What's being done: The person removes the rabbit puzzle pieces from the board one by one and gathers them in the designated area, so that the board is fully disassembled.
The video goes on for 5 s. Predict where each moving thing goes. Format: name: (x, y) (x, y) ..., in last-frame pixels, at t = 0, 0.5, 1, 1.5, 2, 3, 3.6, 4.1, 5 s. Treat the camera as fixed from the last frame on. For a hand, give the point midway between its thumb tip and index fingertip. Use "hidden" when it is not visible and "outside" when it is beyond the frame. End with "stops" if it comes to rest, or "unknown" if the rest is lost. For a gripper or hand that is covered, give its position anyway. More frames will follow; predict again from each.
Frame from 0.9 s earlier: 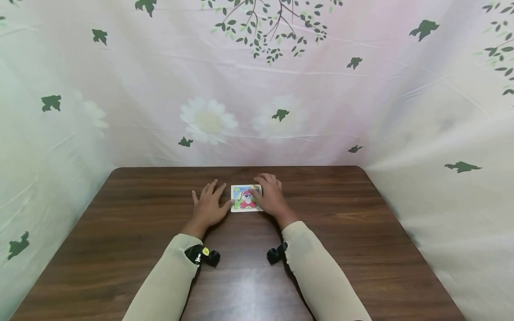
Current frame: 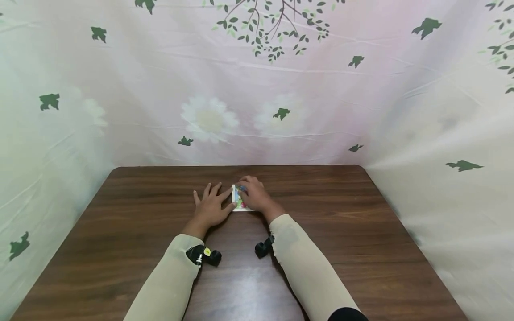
light blue and green puzzle piece: (239, 190) (239, 190) (239, 190) (239, 189) (238, 190) (249, 188) (266, 187) (268, 191) (268, 191)
right hand: (240, 189) (239, 190) (239, 191) (239, 190) (240, 189) (255, 188) (272, 188) stops

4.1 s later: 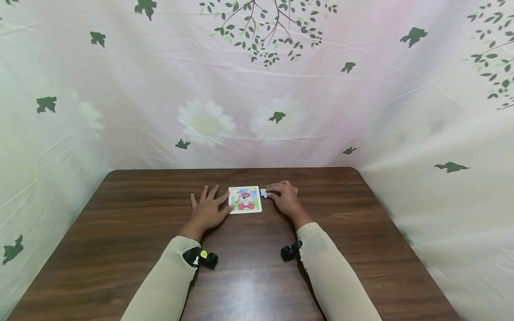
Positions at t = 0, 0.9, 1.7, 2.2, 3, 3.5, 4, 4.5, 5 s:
right hand: (270, 192) (270, 192) (255, 189) (245, 192) stops

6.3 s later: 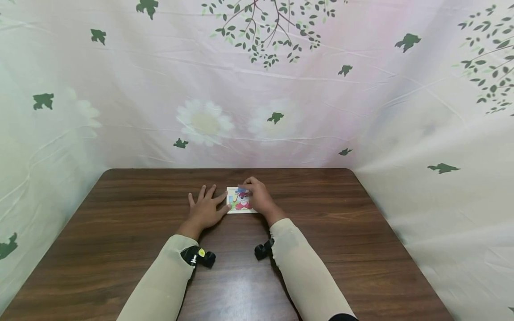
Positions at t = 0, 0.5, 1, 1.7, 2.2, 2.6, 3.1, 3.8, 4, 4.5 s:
blue and pink puzzle piece: (243, 192) (242, 192) (242, 191) (242, 192) (251, 190) (262, 190) (270, 189) stops
right hand: (247, 192) (250, 192) (250, 192) (248, 190) (256, 188) (267, 187) (277, 188) (281, 190) (281, 190) (277, 191)

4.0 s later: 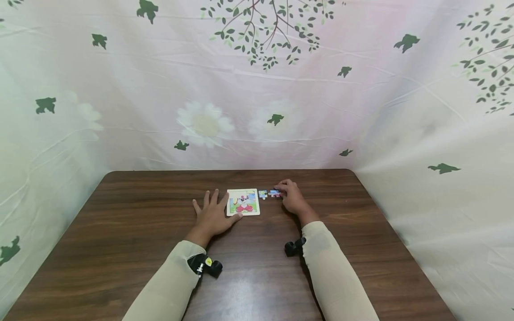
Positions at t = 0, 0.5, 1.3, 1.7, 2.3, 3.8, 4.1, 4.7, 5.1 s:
right hand: (282, 191) (278, 193) (276, 190) (271, 191) (259, 193) (251, 197) (251, 197) (252, 193) (254, 193)

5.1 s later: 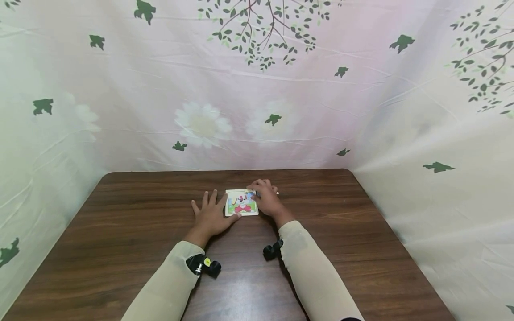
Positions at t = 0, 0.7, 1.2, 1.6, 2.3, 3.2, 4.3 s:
blue and yellow puzzle piece: (251, 193) (262, 192) (271, 190) (280, 192) (283, 193) (282, 193) hidden
right hand: (252, 193) (265, 190) (276, 190) (284, 191) (288, 193) (285, 193) (265, 190)

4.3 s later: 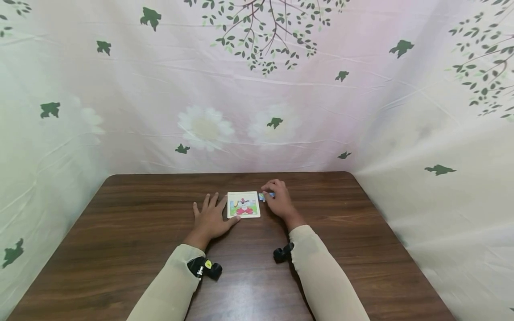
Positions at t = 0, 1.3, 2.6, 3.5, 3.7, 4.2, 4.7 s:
right hand: (266, 192) (241, 202) stops

